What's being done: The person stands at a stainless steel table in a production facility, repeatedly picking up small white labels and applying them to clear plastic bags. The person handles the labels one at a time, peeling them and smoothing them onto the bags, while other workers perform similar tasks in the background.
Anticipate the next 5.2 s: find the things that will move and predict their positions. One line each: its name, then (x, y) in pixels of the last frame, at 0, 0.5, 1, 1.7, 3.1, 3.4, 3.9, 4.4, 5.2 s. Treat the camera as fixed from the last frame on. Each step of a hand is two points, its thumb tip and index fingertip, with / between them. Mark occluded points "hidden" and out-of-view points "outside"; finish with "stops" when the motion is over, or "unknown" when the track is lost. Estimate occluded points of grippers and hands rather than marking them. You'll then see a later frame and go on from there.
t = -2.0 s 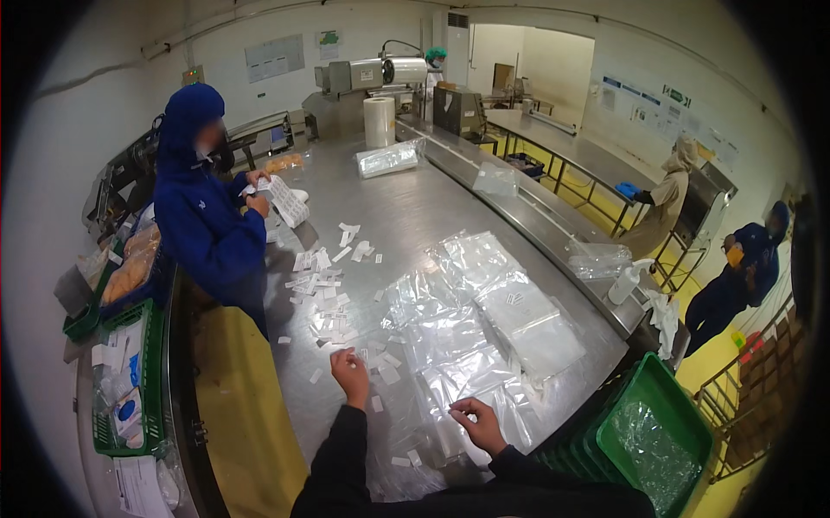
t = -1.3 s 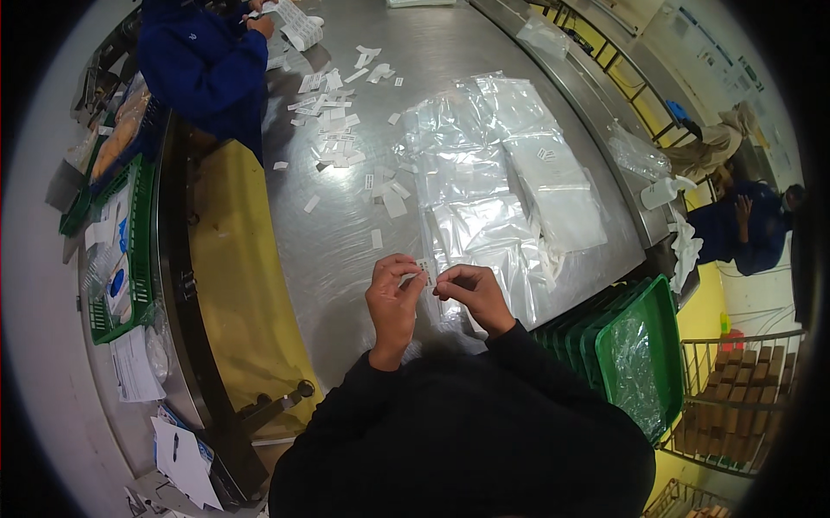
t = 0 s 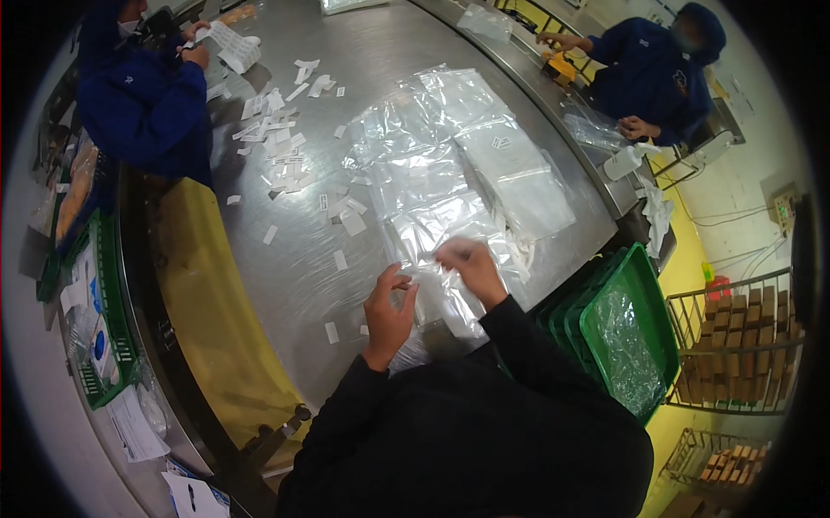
small white label: (432, 256) (449, 233) (450, 232) hidden hidden hidden hidden hidden hidden
small white label: hidden hidden hidden hidden (393, 282) (403, 288) (421, 296) (399, 295) (380, 301)
clear plastic bag: (447, 259) (447, 259) (453, 260) (410, 156) stops
left hand: (415, 288)/(405, 274) (444, 294)/(445, 263) (440, 286)/(443, 263) (346, 150)/(349, 151) (387, 276)/(369, 263) (405, 288)/(388, 274) (417, 292)/(408, 282) (396, 303)/(398, 292) (377, 304)/(376, 297)
right hand: (438, 255)/(438, 257) (450, 231)/(456, 230) (464, 224)/(476, 222) (508, 247)/(509, 247) (411, 288)/(407, 284) (420, 294)/(416, 292) (429, 301)/(427, 303) (404, 296)/(400, 297) (384, 300)/(383, 303)

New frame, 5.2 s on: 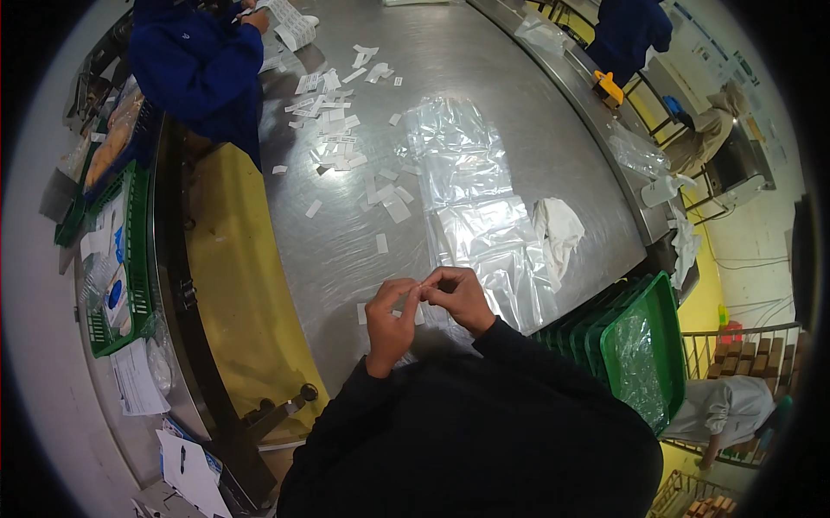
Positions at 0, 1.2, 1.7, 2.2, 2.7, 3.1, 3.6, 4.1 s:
small white label: (419, 289) (461, 307) (495, 237) (490, 240) (488, 244) (491, 244) hidden hidden
clear plastic bag: (490, 256) (490, 256) (490, 256) (490, 256) (490, 256) (501, 270) (463, 160) (461, 160)
left hand: (416, 291)/(416, 284) (448, 314)/(444, 294) (481, 307)/(484, 265) (480, 309)/(487, 271) (479, 308)/(486, 271) (479, 292)/(486, 273) (412, 140)/(416, 142) (356, 177)/(347, 161)
right hand: (423, 289)/(421, 291) (469, 312)/(467, 305) (495, 236)/(497, 234) (495, 241)/(498, 240) (490, 244)/(503, 240) (525, 233)/(528, 232) (557, 265)/(555, 266) (524, 279)/(526, 275)

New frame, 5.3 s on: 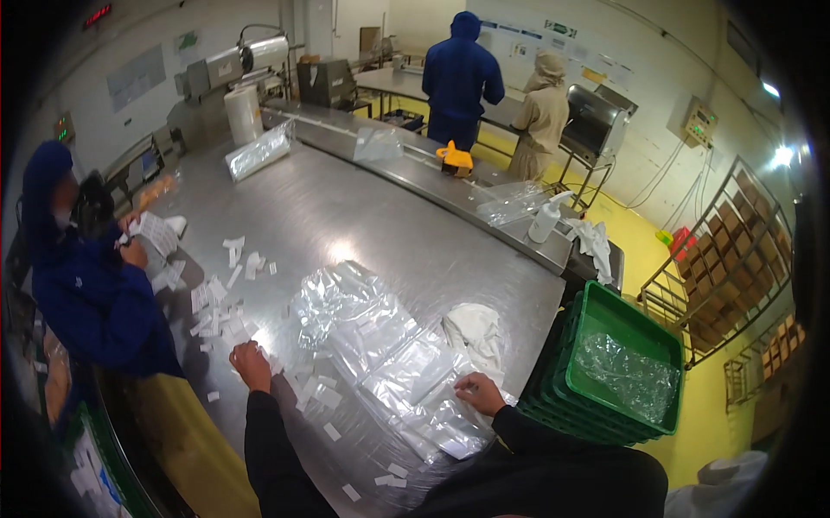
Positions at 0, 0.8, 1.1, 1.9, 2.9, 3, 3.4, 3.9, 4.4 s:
small white label: (249, 344) (415, 453) (418, 450) (432, 467) (425, 378) (423, 377) (423, 379) (424, 382) hidden
clear plastic bag: (421, 388) (421, 388) (421, 388) (421, 388) (421, 388) (421, 388) (421, 388) (428, 399) (373, 337)
left hand: (256, 351)/(255, 344) (401, 441)/(388, 426) (421, 453)/(396, 432) (434, 469)/(419, 447) (445, 435)/(415, 408) (445, 434)/(414, 408) (443, 434)/(411, 408) (435, 427)/(410, 409) (396, 432)/(391, 423)
right hand: (457, 394)/(458, 387) (411, 439)/(410, 433) (423, 445)/(417, 438) (436, 465)/(433, 461) (426, 373)/(431, 365) (425, 375)/(430, 366) (428, 376)/(434, 365) (476, 415)/(470, 408) (436, 334)/(435, 334)

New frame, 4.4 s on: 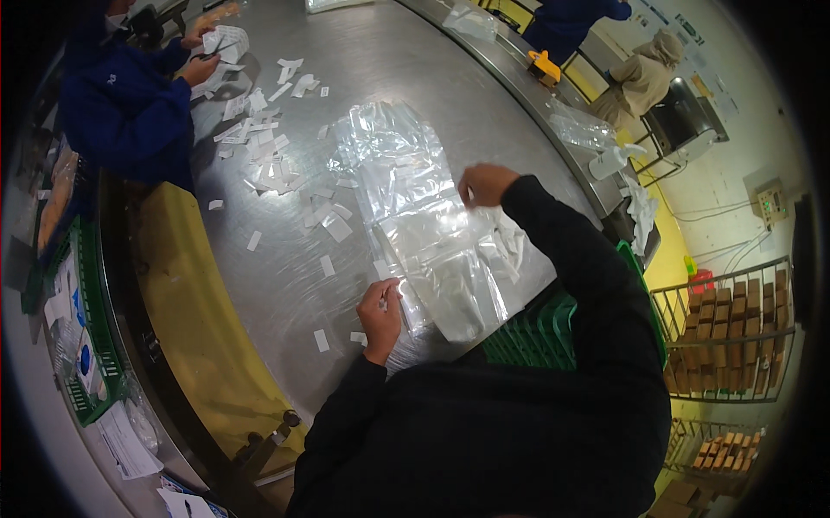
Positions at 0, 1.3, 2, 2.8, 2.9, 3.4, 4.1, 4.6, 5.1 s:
small white label: (385, 302) (414, 316) (417, 315) (440, 240) (436, 240) (437, 245) hidden hidden hidden
clear plastic bag: (409, 181) (395, 159) (395, 159) (395, 159) (395, 159) (395, 159) (395, 159) hidden hidden
clear plastic bag: (444, 272) (444, 272) (444, 272) (444, 272) (444, 272) (444, 272) (456, 260) (397, 160) (397, 160)
left hand: (393, 288)/(392, 277) (409, 308)/(405, 311) (407, 314)/(408, 313) (426, 303)/(423, 279) (445, 316)/(447, 290) (445, 322)/(448, 297) (441, 261)/(444, 264) (292, 183)/(295, 183) (270, 190)/(257, 176)
right hand: (473, 203)/(471, 203) (421, 318)/(422, 310) (427, 320)/(426, 312) (450, 243)/(441, 236) (444, 244)/(430, 225) (438, 237)/(438, 208) (543, 268)/(545, 263) (516, 274)/(518, 270) (465, 282)/(467, 279)

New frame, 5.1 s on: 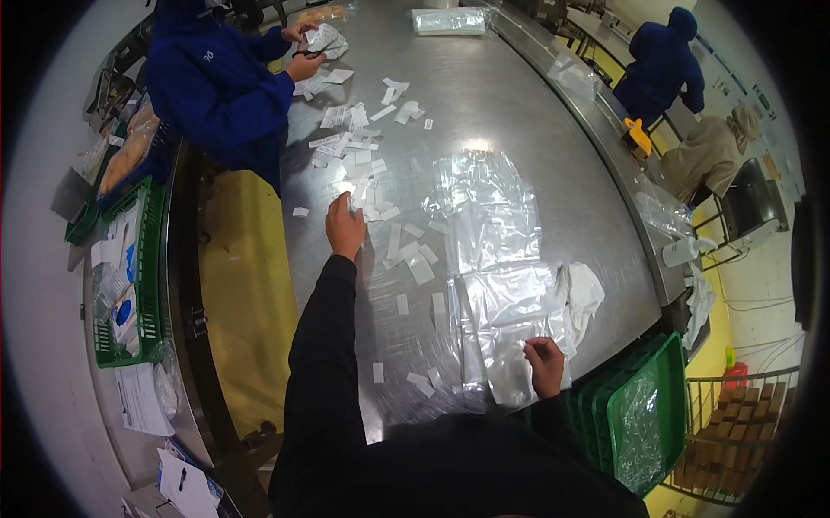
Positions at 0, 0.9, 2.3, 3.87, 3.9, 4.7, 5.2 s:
left hand: (359, 211)/(348, 194) (379, 219)/(379, 204) (426, 234)/(429, 209) (486, 387)/(492, 388) (485, 387)/(492, 388) (480, 391)/(485, 390) (477, 379)/(481, 382)
right hand: (527, 348)/(529, 345) (526, 351)/(528, 349) (528, 361)/(530, 359) (497, 366)/(499, 361) (496, 366)/(499, 361) (490, 372)/(493, 365) (489, 376)/(492, 366)

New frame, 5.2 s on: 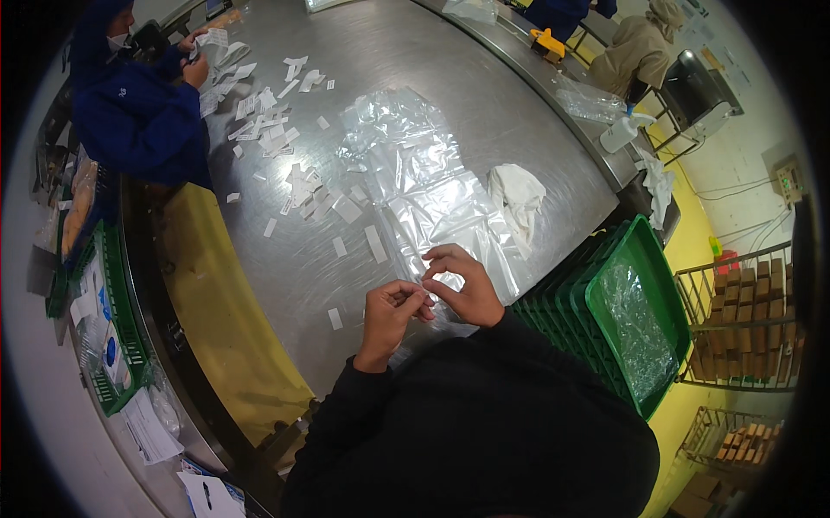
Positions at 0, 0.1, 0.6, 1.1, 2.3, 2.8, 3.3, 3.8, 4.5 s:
small white label: (424, 289) (423, 290) (445, 280) (433, 280) (456, 228) (459, 224) hidden hidden hidden
clear plastic bag: (450, 233) (450, 233) (450, 233) (450, 233) (450, 233) (450, 233) (465, 240) (405, 125) (405, 125)
left hand: (421, 291)/(426, 293) (418, 290)/(422, 292) (370, 286)/(368, 282) (428, 287)/(428, 272) (459, 274)/(444, 231) (460, 274)/(450, 235) (451, 246)/(446, 243) (321, 152)/(317, 149) (317, 189)/(317, 184)
right hand: (428, 283)/(429, 273) (430, 293)/(429, 283) (450, 280)/(449, 277) (440, 286)/(442, 275) (455, 235)/(459, 229) (473, 221)/(488, 212) (525, 227)/(528, 224) (505, 260)/(506, 259) (486, 265)/(487, 264)

